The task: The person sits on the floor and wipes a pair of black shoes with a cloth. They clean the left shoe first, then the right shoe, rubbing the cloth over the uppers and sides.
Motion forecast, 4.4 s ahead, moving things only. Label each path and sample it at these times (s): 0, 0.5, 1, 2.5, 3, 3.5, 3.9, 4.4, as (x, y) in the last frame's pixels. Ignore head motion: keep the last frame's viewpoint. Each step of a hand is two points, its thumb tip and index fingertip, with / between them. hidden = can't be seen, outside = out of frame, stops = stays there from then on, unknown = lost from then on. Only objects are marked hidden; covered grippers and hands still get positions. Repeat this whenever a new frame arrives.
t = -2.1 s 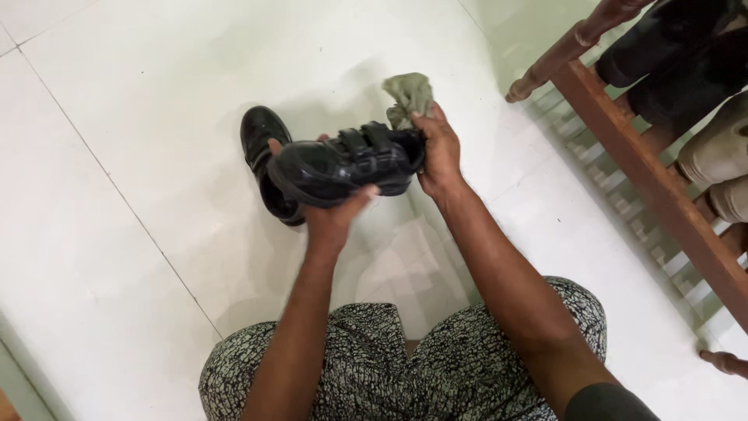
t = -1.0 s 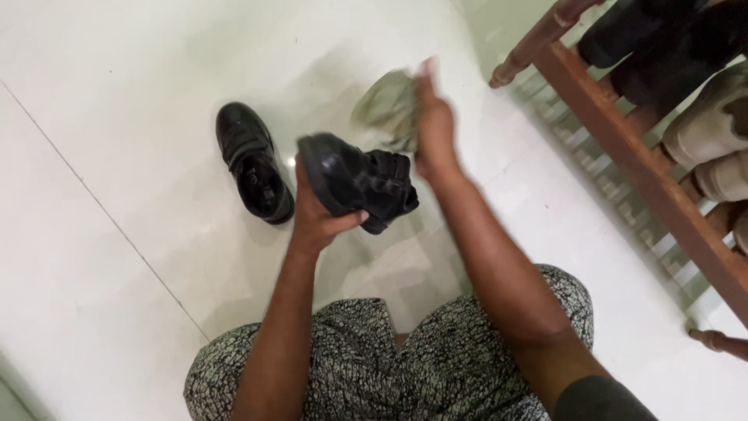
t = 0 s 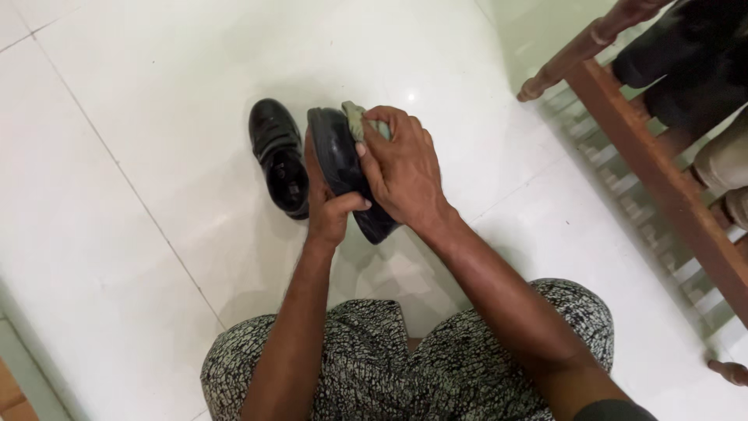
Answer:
black velcro-strap shoe: (348, 175) (345, 165) (332, 161) (302, 175) (340, 132) (325, 142) (393, 185) (397, 207)
olive green cloth: (360, 120) (372, 126) (393, 131) (339, 172) (403, 124) (328, 147) (360, 158) (398, 172)
left hand: (360, 201)/(313, 121) (372, 181)/(307, 134) (335, 192)/(309, 129) (258, 161)/(288, 133) (363, 179)/(320, 138) (354, 166)/(297, 138) (405, 214)/(394, 167) (386, 236)/(364, 156)
right hand: (363, 145)/(361, 120) (358, 150)/(370, 140) (409, 110)/(407, 93) (340, 232)/(331, 165) (396, 128)/(386, 110) (339, 179)/(331, 143) (361, 151)/(373, 161) (395, 165)/(387, 161)

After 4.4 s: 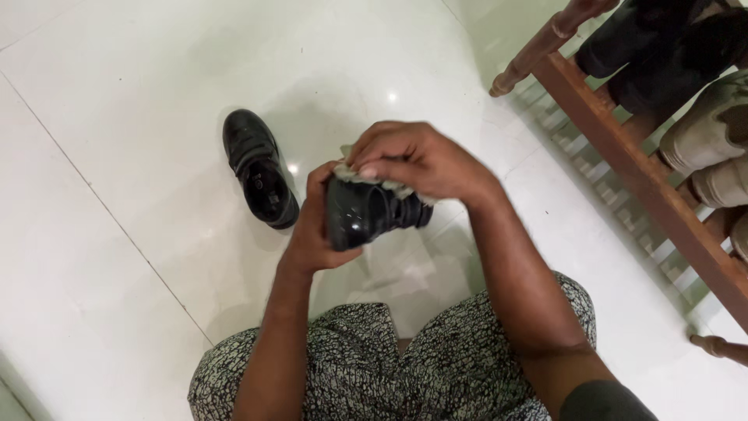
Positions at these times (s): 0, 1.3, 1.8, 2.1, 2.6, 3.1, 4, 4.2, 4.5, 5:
black velcro-strap shoe: (374, 210) (306, 138) (309, 148) (289, 176) (337, 211) (319, 183) (353, 171) (328, 178) (333, 171) (302, 152)
olive green cloth: (372, 177) (310, 154) (378, 126) (312, 163) (345, 119) (338, 159) (376, 136) (343, 141) (358, 147) (308, 148)
left hand: (365, 241)/(338, 162) (317, 187)/(291, 151) (257, 168)/(293, 145) (268, 164)/(299, 147) (322, 179)/(358, 180) (303, 176)/(318, 171) (321, 168)/(319, 155) (291, 180)/(330, 154) (295, 175)/(324, 149) (321, 167)/(273, 143)
right hand: (368, 170)/(360, 166) (337, 173)/(309, 165) (383, 125)/(367, 117) (315, 172)/(304, 146) (367, 148)/(341, 119) (356, 188)/(342, 167) (378, 139)/(359, 129) (335, 144)/(323, 127) (358, 142)/(350, 142) (311, 197)/(301, 155)

